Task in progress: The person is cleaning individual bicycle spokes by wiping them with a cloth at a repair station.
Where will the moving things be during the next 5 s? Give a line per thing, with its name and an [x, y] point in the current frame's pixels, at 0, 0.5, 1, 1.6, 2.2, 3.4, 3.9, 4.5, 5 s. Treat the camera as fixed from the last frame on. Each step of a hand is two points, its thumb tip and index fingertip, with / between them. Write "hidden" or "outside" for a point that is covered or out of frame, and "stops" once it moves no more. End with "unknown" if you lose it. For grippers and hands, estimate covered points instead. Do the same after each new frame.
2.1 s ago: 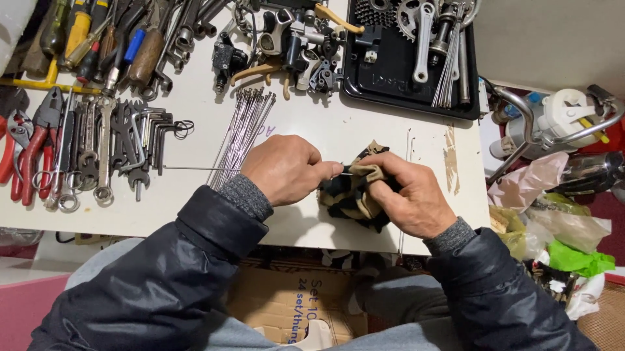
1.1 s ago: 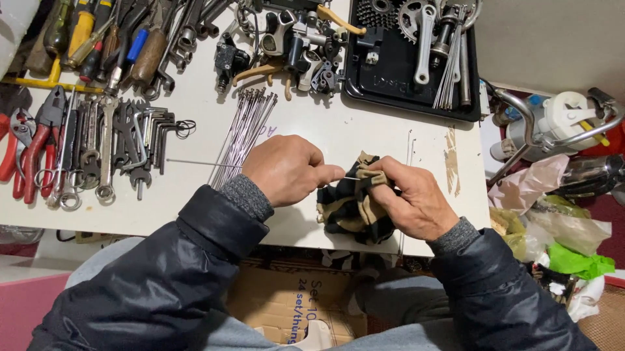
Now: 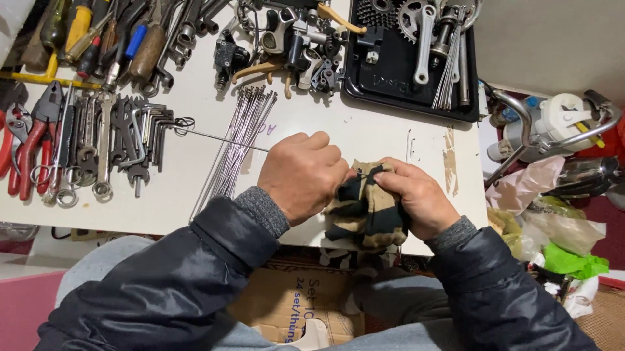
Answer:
black and tan striped cloth: [366, 207] [368, 208] [370, 188] [373, 190] [367, 205] [357, 197] stops
silver bicycle spoke: [275, 153] [271, 153] [285, 171] [280, 163] [273, 159] [222, 161] hidden hidden hidden
left hand: [351, 166]/[329, 177] [358, 166]/[334, 178] [343, 155]/[331, 177] [347, 154]/[325, 172] [354, 170]/[335, 177] [236, 129]/[229, 129] [221, 126]/[222, 131] [219, 133]/[221, 136] [222, 125]/[226, 130]
right hand: [375, 180]/[367, 184] [378, 180]/[371, 181] [392, 149]/[383, 140] [396, 152]/[388, 144] [380, 168]/[376, 177] [397, 181]/[409, 185] [397, 195]/[406, 197] [402, 198]/[403, 196] [404, 197]/[403, 194]

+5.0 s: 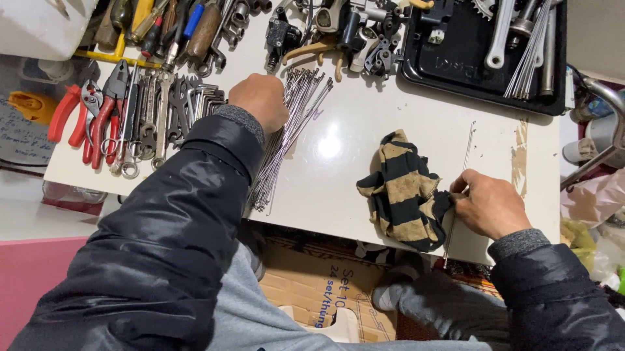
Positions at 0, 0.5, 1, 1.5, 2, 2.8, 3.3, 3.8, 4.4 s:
black and tan striped cloth: [403, 190] [403, 190] [403, 190] [403, 190] [403, 190] [403, 190] [423, 180] [440, 146] [447, 148]
silver bicycle spoke: [460, 188] [460, 188] [458, 191] [463, 192] [466, 195] [452, 113] [432, 97] [469, 107] [461, 127]
silver bicycle spoke: [460, 195] [460, 195] [458, 200] [465, 203] [461, 201] [471, 203] stops
left hand: [269, 108]/[273, 113] [277, 85]/[283, 92] [270, 99]/[270, 100] [299, 102]/[291, 94] [337, 117]/[332, 109] [410, 150]/[411, 145] [396, 133]/[405, 135] [415, 146]/[418, 144] [397, 153]/[400, 149]
right hand: [457, 195]/[456, 193] [453, 190]/[465, 196] [461, 195]/[461, 198] [459, 200]/[470, 193] [462, 190]/[477, 184] [439, 140]/[441, 136] [428, 182]/[429, 164] [455, 116]/[448, 104] [466, 116]/[455, 108]

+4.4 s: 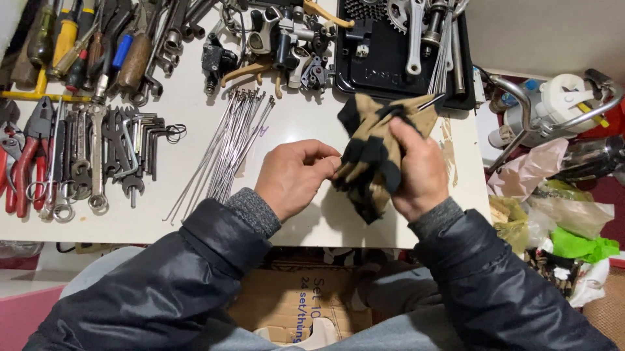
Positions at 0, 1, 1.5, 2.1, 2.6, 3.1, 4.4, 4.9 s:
black and tan striped cloth: [379, 151] [361, 148] [357, 151] [349, 154] [336, 150] [382, 124] [371, 134] [355, 154]
silver bicycle spoke: [386, 132] [329, 108] [283, 104] [358, 111] [361, 121] [380, 135] [373, 130] [376, 117]
left hand: [336, 161]/[339, 157] [324, 156]/[317, 154] [299, 109]/[297, 107] [325, 143]/[326, 150] [330, 156]/[331, 159] [339, 174]/[343, 178] [337, 163]/[348, 162] [340, 154]/[343, 150]
right hand: [388, 121]/[380, 115] [389, 125]/[388, 125] [404, 123]/[405, 106] [370, 139]/[370, 127] [342, 131]/[336, 133] [414, 88]/[410, 88] [395, 98]/[387, 95] [365, 131]/[356, 129]

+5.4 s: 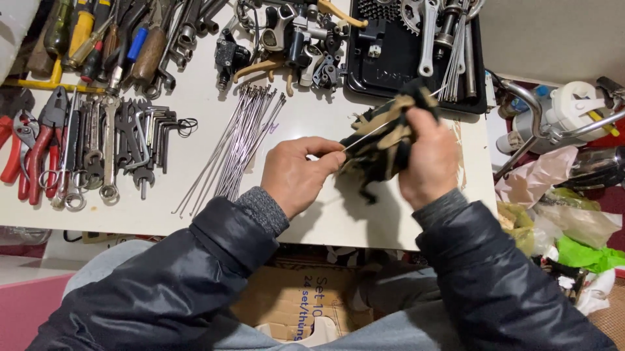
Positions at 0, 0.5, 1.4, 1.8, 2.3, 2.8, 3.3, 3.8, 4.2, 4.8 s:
black and tan striped cloth: [389, 139] [395, 129] [384, 136] [393, 126] [374, 143] [364, 160] [376, 154] [403, 127] [386, 145] [381, 150]
left hand: [339, 155]/[338, 146] [346, 166]/[346, 156] [351, 155]/[354, 148] [351, 163]/[353, 157] [353, 156]/[360, 153] [351, 153]/[361, 153] [349, 164]/[352, 159] [349, 166]/[353, 161] [349, 163]/[356, 161] [351, 165]/[358, 164]
right hand: [394, 103]/[392, 103] [422, 94]/[414, 93] [394, 107]/[392, 109] [426, 95]/[419, 91] [384, 111]/[380, 113] [375, 120]/[371, 122] [380, 117]/[372, 121] [432, 94]/[418, 89] [417, 107]/[404, 100] [404, 116]/[396, 111]

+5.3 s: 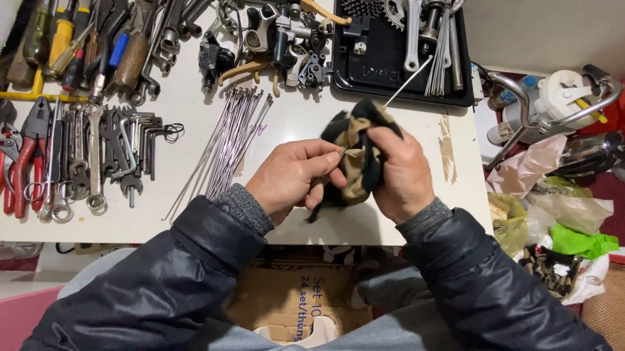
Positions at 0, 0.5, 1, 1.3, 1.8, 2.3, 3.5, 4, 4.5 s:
black and tan striped cloth: [355, 153] [387, 129] [381, 125] [367, 139] [397, 123] [351, 153] [398, 128] [390, 141] [374, 150]
silver bicycle spoke: [376, 115] [383, 128] [378, 127] [381, 115] [385, 130] [371, 107] [337, 132] [298, 129] [299, 136]
left hand: [333, 156]/[347, 155] [339, 166]/[354, 168] [338, 162]/[344, 160] [339, 158]/[345, 158] [339, 170]/[344, 171] [337, 152]/[339, 149] [295, 145]/[304, 141] [291, 128]/[299, 125] [294, 134]/[301, 133]
right hand: [368, 133]/[359, 125] [402, 97]/[393, 91] [407, 92]/[402, 87] [373, 113]/[367, 111] [426, 82]/[420, 79] [362, 114]/[361, 104] [429, 88]/[424, 84] [422, 95]/[421, 84] [392, 117]/[386, 109]

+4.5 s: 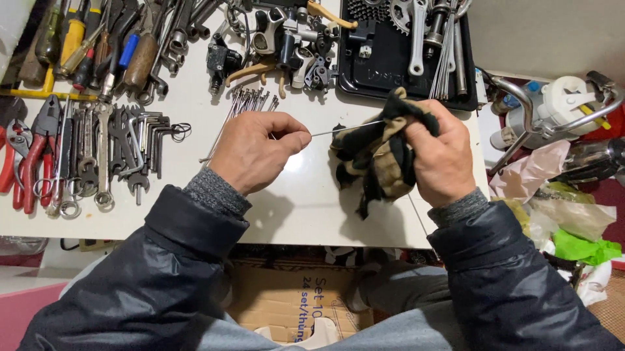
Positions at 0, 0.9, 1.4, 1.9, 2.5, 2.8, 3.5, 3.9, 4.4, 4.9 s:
black and tan striped cloth: [379, 151] [371, 151] [370, 154] [371, 162] [375, 184] [360, 179] [362, 175] [371, 159] [348, 187] [377, 156]
silver bicycle spoke: [305, 137] [302, 146] [304, 149] [308, 153] [302, 156] [306, 159] [306, 156] [301, 121] [309, 102] [361, 96]
left hand: [300, 134]/[306, 134] [299, 145]/[304, 146] [302, 147]/[307, 147] [308, 151]/[313, 153] [302, 153]/[308, 153] [305, 156]/[310, 158] [305, 153]/[310, 155] [296, 119]/[293, 121] [321, 114]/[311, 85] [344, 133]/[354, 112]
right hand: [397, 119]/[391, 112] [403, 123]/[412, 94] [399, 127]/[398, 105] [405, 128]/[398, 115] [404, 141]/[394, 132] [394, 143]/[400, 139] [398, 136]/[401, 136] [398, 129]/[395, 117] [365, 174]/[343, 156] [398, 126]/[399, 108]

